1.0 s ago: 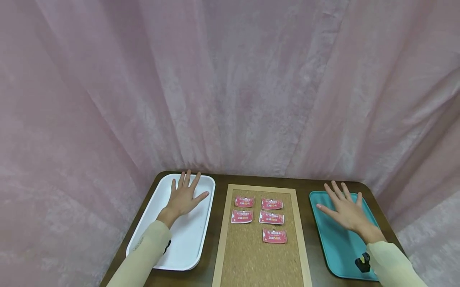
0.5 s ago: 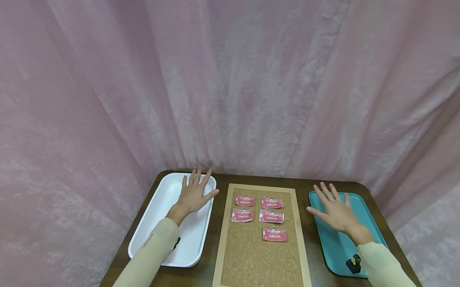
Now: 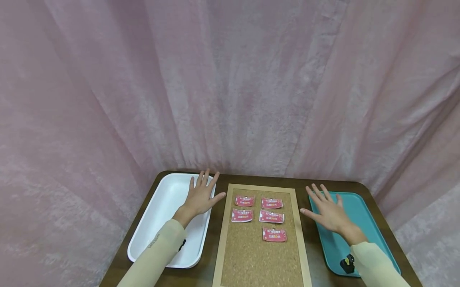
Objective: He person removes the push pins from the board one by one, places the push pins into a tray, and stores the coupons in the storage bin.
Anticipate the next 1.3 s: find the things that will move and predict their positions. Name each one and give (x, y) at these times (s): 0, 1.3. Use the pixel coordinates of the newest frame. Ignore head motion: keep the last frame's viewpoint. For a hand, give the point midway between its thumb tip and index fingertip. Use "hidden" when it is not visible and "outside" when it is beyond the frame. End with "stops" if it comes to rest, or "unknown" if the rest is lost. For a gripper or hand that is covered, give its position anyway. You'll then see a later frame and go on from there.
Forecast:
right hand: (302, 197) (286, 202)

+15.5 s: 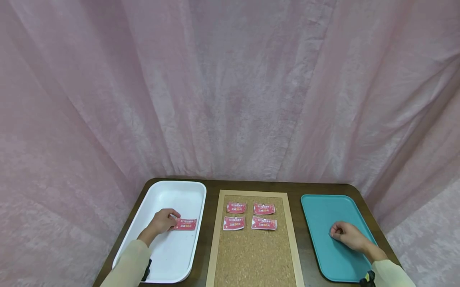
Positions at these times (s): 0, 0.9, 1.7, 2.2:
left hand: (177, 219) (178, 205) (213, 192) (232, 198)
right hand: (328, 234) (328, 229) (304, 218) (291, 215)

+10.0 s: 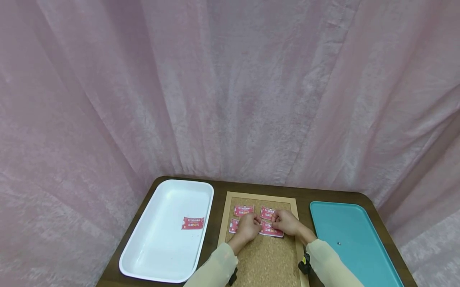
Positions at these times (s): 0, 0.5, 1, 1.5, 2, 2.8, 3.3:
small metal push pin: (272, 224) (272, 224) (273, 224) (272, 223) (272, 223) (273, 223) (284, 220)
right hand: (270, 224) (270, 224) (270, 224) (270, 224) (270, 223) (271, 221) (280, 220)

